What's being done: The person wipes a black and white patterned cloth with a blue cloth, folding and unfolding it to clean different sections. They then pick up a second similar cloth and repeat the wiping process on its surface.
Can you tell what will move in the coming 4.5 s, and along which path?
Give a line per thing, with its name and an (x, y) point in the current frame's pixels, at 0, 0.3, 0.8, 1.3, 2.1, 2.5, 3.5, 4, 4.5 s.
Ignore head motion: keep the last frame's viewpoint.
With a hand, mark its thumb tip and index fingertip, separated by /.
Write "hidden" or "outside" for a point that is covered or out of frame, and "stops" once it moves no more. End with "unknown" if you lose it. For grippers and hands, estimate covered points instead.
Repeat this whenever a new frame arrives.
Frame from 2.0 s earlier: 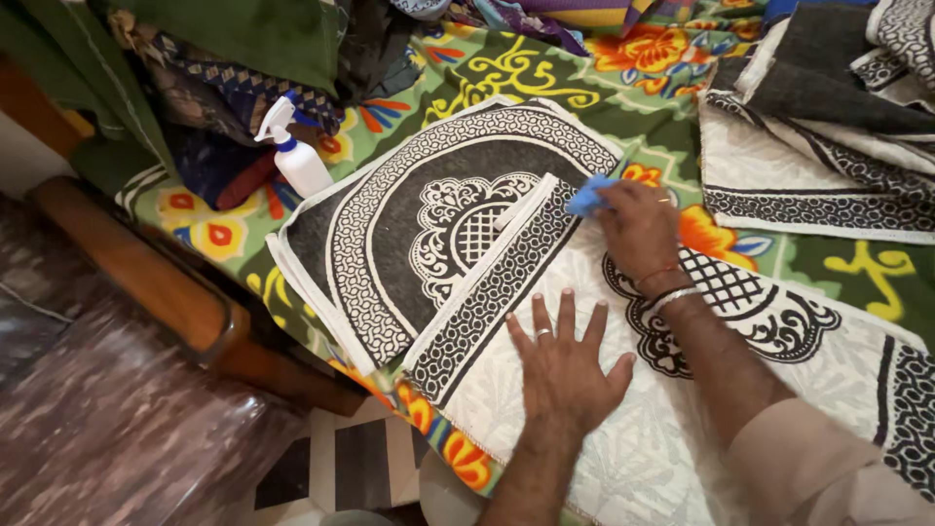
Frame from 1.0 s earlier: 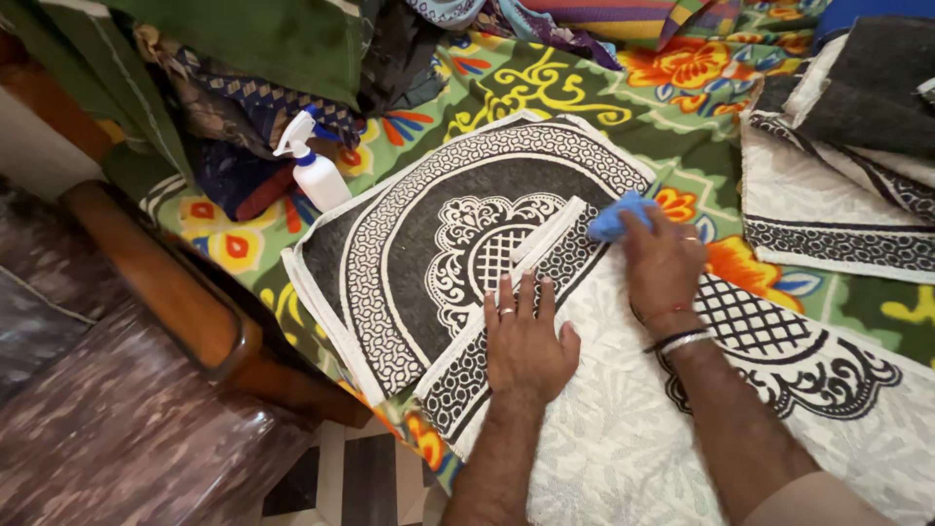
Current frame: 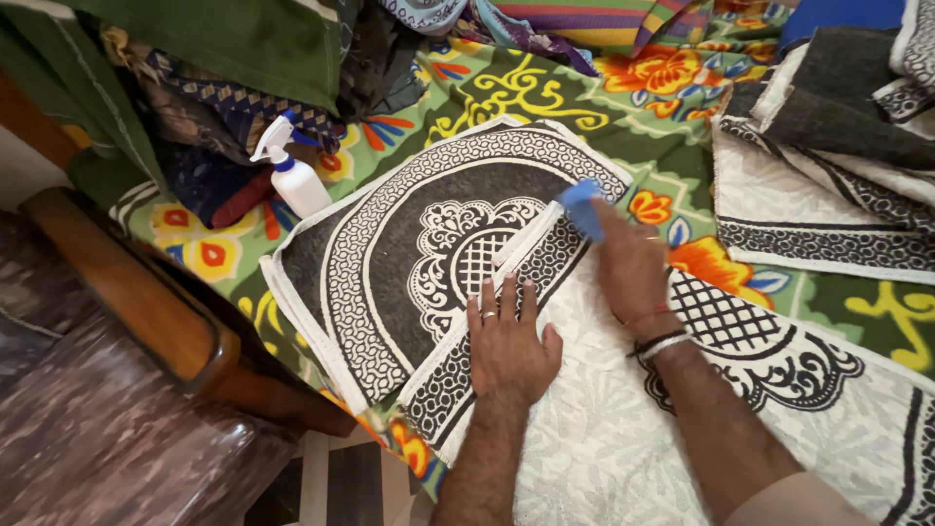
blue wiping cloth: (583, 207) (553, 249) (618, 328) (750, 405) outside outside outside stops
black and white patterned cloth: (643, 392) (641, 392) (659, 406) (633, 421) (650, 436) (683, 425) (697, 384) outside outside
left hand: (551, 326)/(525, 280) (551, 327)/(530, 280) (573, 340)/(535, 284) (566, 337)/(528, 284) (529, 347)/(509, 325) (455, 384)/(433, 360) (439, 276)/(447, 241) (268, 26)/(295, 70) unknown
right hand: (601, 249)/(591, 204) (579, 279)/(555, 255) (642, 352)/(623, 329) (773, 446)/(751, 409) outside outside/(837, 477) outside/(837, 505) unknown

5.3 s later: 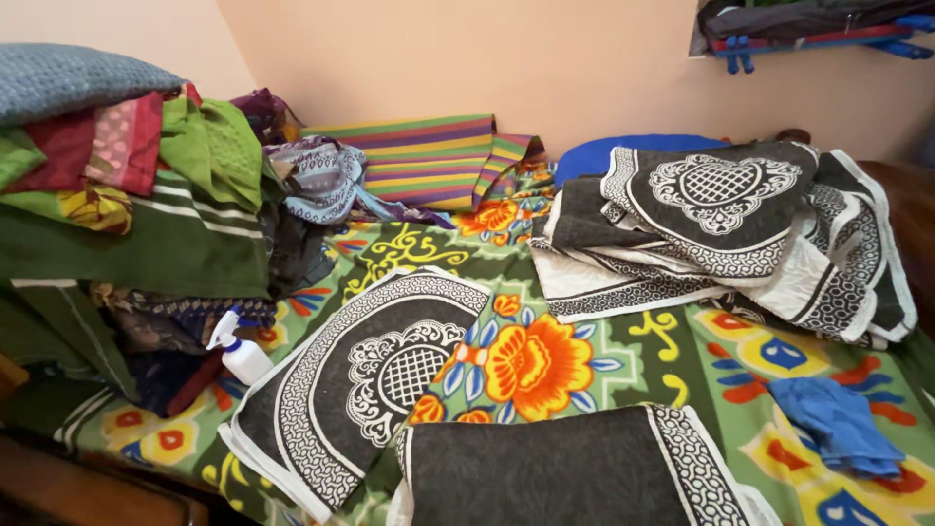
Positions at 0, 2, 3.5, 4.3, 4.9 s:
black and white patterned cloth: (562, 470) (474, 400) (369, 345) (374, 345) (366, 341)
left hand: (375, 444)/(391, 410) outside/(185, 496) (315, 399)/(292, 402) (272, 392)/(221, 407) (381, 402)/(345, 388)
right hand: (772, 421)/(744, 418) (655, 254)/(647, 248) (477, 283)/(492, 288) (484, 276)/(507, 256) (537, 281)/(540, 277)

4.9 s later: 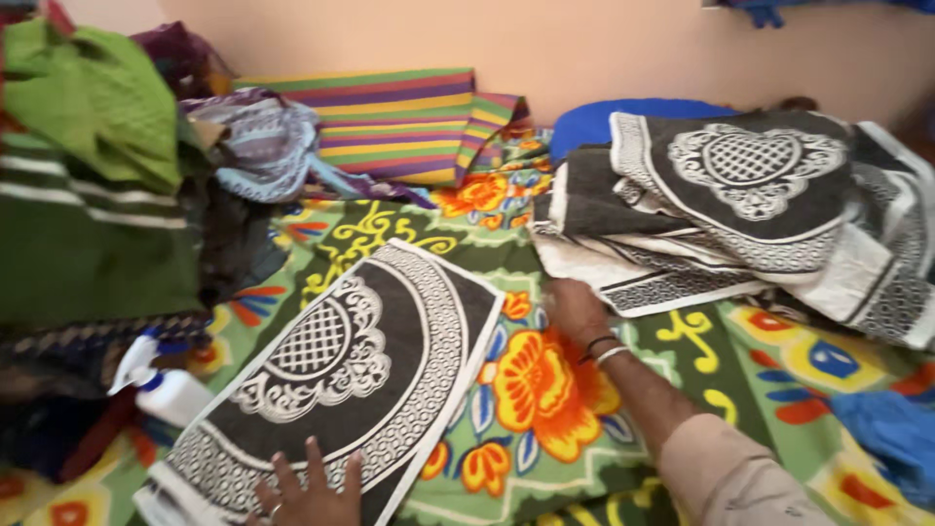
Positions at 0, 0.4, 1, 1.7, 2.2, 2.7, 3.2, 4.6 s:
black and white patterned cloth: (336, 383) (340, 399) (347, 425) stops
black and white patterned cloth with rounded end: (745, 178) (743, 177) (868, 87) (733, 326) (689, 419) (767, 360) (518, 278) (658, 327)
right hand: (542, 299)/(544, 293) (757, 275)/(752, 246) outside (583, 434)/(586, 423) (703, 440)/(679, 398) outside outside (821, 86)/(796, 75)

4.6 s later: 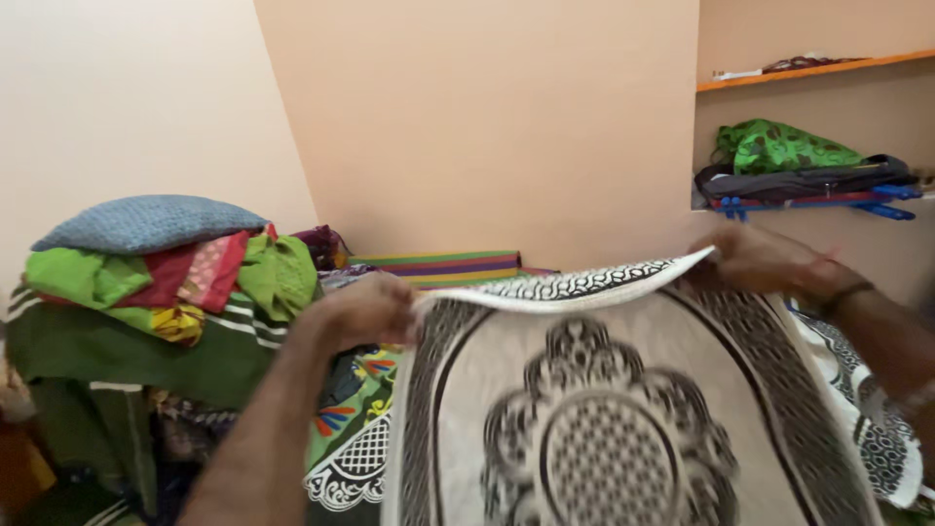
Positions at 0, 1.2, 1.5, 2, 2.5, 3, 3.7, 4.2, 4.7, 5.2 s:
black and white patterned cloth with rounded end: (606, 424) (620, 495) (629, 507) outside outside outside stops
left hand: (422, 309)/(428, 310) outside outside outside outside outside outside stops
right hand: (682, 285)/(675, 279) outside outside outside outside outside outside outside outside outside

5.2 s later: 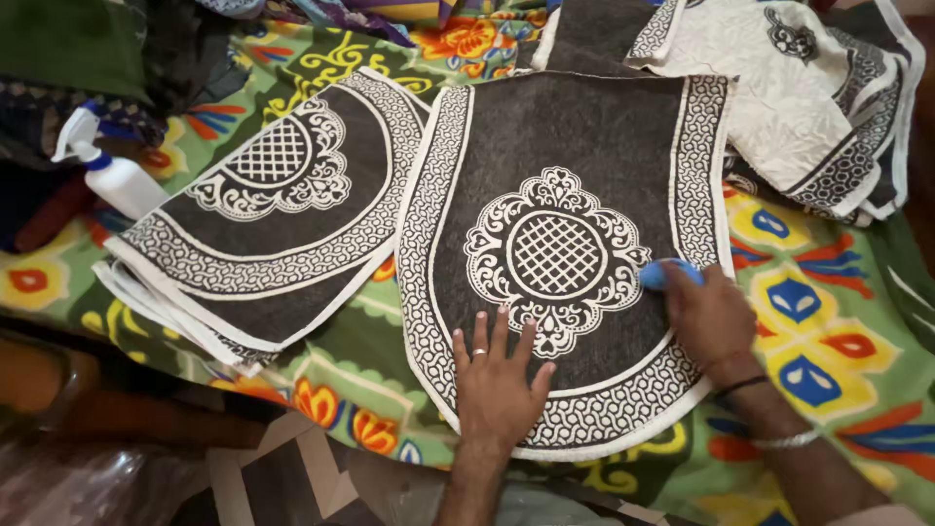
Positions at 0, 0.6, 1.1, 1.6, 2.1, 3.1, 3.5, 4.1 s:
blue wiping cloth: (668, 273) (696, 273) (490, 380) (489, 386) (445, 415) (636, 289) (527, 337) (443, 406)
left hand: (550, 364)/(529, 320) (537, 371)/(513, 329) (439, 382)/(399, 360) (437, 381)/(398, 353) (444, 400)/(410, 347) (486, 426)/(450, 373) (495, 442)/(460, 385) (428, 372)/(409, 335)
right hand: (669, 288)/(665, 263) (698, 287)/(692, 263) (511, 393)/(492, 360) (512, 386)/(501, 351) (485, 423)/(461, 399) (629, 294)/(629, 268) (548, 338)/(527, 320) (492, 384)/(466, 362)

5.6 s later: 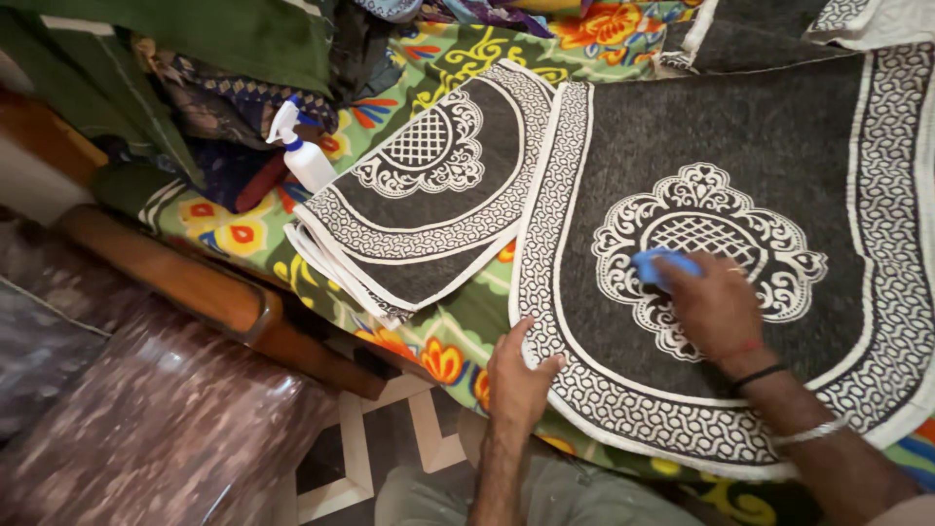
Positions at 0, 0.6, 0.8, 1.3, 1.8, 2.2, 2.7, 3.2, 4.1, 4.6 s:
blue wiping cloth: (663, 266) (605, 286) (645, 249) (604, 250) (523, 300) (608, 228) (520, 272) (530, 266) (673, 188) (683, 236)
left hand: (560, 361)/(530, 319) (560, 365)/(520, 316) (561, 367)/(521, 317) (556, 369)/(516, 319) (553, 371)/(527, 337) (555, 365)/(526, 319) (591, 321)/(572, 285) (603, 319)/(557, 276) (613, 317)/(580, 276) (609, 317)/(578, 277)
right hand: (670, 289)/(648, 263) (628, 305)/(608, 291) (657, 273)/(649, 250) (621, 265)/(600, 257) (544, 331)/(514, 318) (618, 252)/(599, 231) (538, 298)/(512, 289) (552, 280)/(523, 272) (692, 214)/(659, 195) (695, 268)/(666, 243)

